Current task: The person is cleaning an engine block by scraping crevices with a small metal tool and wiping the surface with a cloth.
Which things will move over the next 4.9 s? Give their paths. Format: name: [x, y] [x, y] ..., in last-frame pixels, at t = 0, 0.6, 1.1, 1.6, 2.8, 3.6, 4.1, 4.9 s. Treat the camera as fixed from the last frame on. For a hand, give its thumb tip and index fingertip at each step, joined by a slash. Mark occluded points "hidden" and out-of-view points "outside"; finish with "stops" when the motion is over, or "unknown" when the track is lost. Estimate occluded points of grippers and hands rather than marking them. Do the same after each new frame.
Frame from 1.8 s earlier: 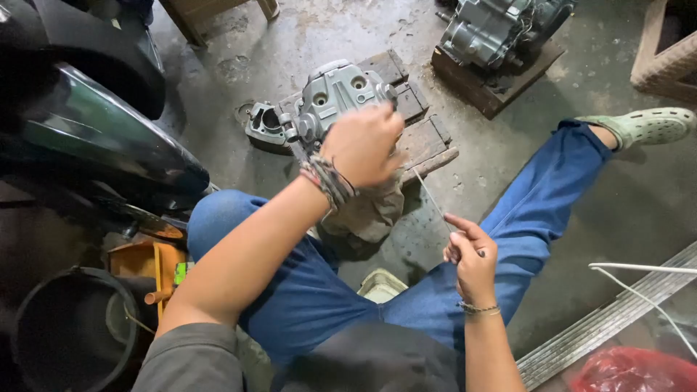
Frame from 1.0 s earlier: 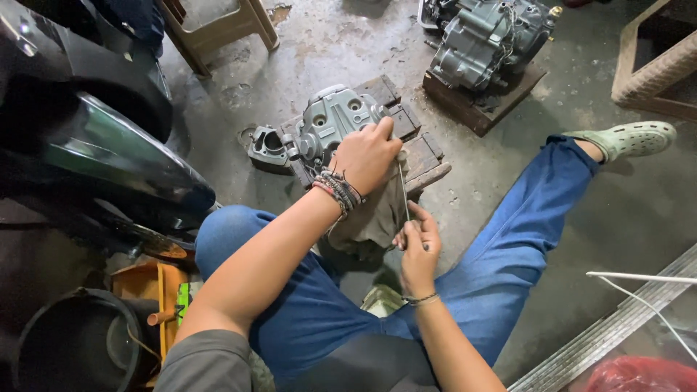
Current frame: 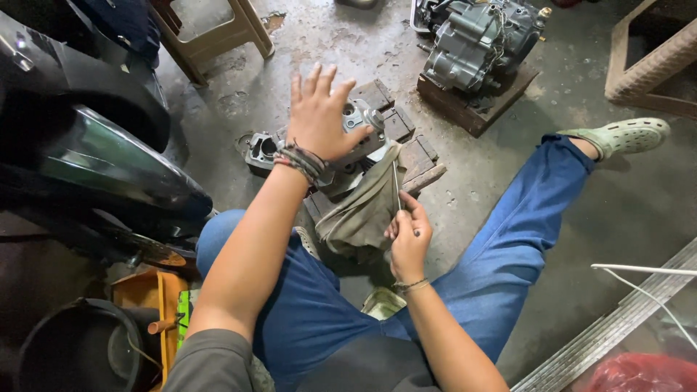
thin metal scraping tool: [399, 198] [404, 190] [406, 192] [403, 191] stops
left hand: [369, 132]/[351, 82] [370, 148]/[349, 85] [369, 145]/[355, 92] [376, 144]/[349, 102] [371, 147]/[351, 106] stops
right hand: [401, 213]/[401, 194] [410, 203]/[402, 182] [413, 209]/[406, 185] [410, 211]/[402, 189] [412, 202]/[403, 179] [408, 200]/[398, 176] [414, 208]/[403, 187] [408, 205]/[399, 183]

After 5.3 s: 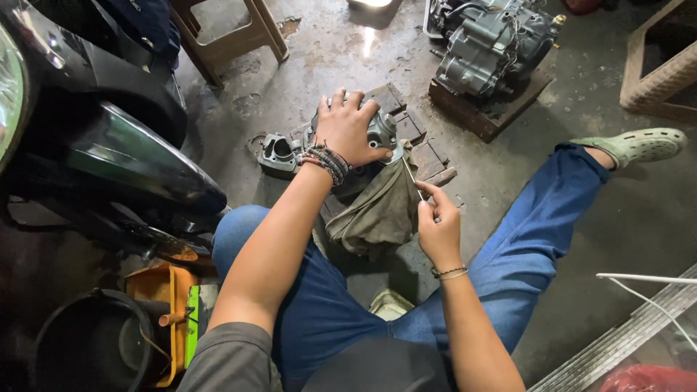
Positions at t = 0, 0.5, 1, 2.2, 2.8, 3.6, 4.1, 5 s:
right hand: [425, 207]/[416, 186] [426, 208]/[417, 186] [427, 214]/[418, 191] [430, 211]/[422, 191] [436, 224]/[426, 201] [434, 218]/[425, 194] [437, 225]/[428, 202] [437, 213]/[425, 196]

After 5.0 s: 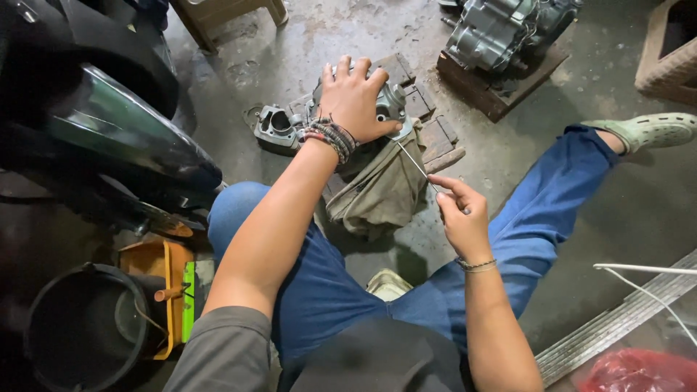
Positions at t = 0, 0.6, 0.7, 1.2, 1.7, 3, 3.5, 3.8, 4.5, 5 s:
thin metal scraping tool: [428, 177] [424, 180] [422, 176] [420, 177] [422, 178] [421, 175] [422, 175] [423, 173] [470, 199] [442, 184]
right hand: [442, 199]/[431, 180] [440, 202]/[428, 183] [434, 195]/[425, 176] [431, 198]/[422, 177] [437, 204]/[427, 184] [434, 196]/[423, 175] [435, 198]/[425, 177] [436, 195]/[425, 176] [475, 209]/[467, 192] [427, 182]/[425, 180]

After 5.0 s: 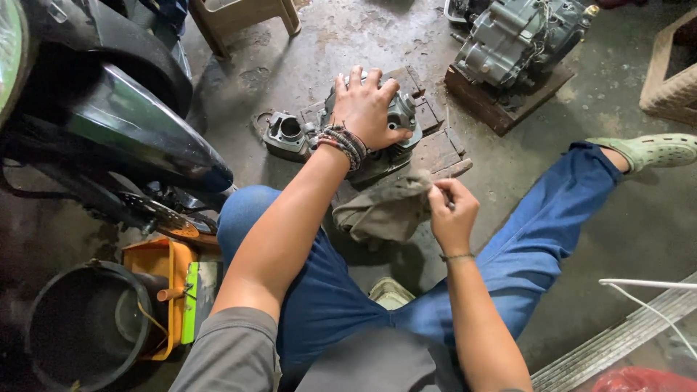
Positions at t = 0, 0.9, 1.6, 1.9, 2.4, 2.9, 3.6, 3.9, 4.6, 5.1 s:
thin metal scraping tool: [449, 193] [498, 131] [439, 201] [435, 201] [432, 196] [432, 193] [430, 180] [434, 190] [430, 192] [428, 188]
olive-grey cloth rag: [384, 209] [393, 202] stops
left hand: [407, 136]/[391, 83] [430, 171]/[427, 162] [414, 157]/[405, 153] [415, 127]/[414, 114] [414, 116]/[381, 64] [413, 117]/[382, 69] stops
right hand: [434, 191]/[432, 188] [468, 161]/[466, 158] [436, 221]/[431, 216] [432, 218]/[425, 210] [434, 219]/[436, 200] [434, 214]/[435, 194] [432, 196]/[430, 175] [440, 210]/[436, 189] [435, 213]/[432, 192] [435, 207]/[429, 186]

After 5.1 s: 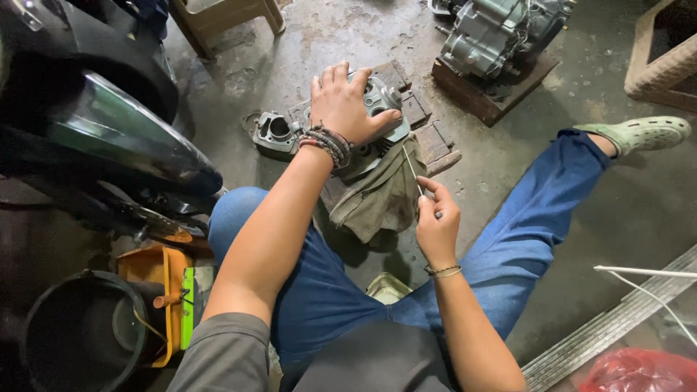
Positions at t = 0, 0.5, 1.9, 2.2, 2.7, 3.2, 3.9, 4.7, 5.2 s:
thin metal scraping tool: [417, 183] [416, 175] [410, 171] [409, 176] [415, 167] stops
right hand: [425, 201]/[418, 181] [423, 196]/[418, 173] [411, 189]/[412, 163] [411, 196]/[411, 170] [419, 187]/[415, 161] [420, 191]/[415, 165] [421, 186]/[416, 161] [417, 187]/[414, 158] [415, 189]/[413, 163]

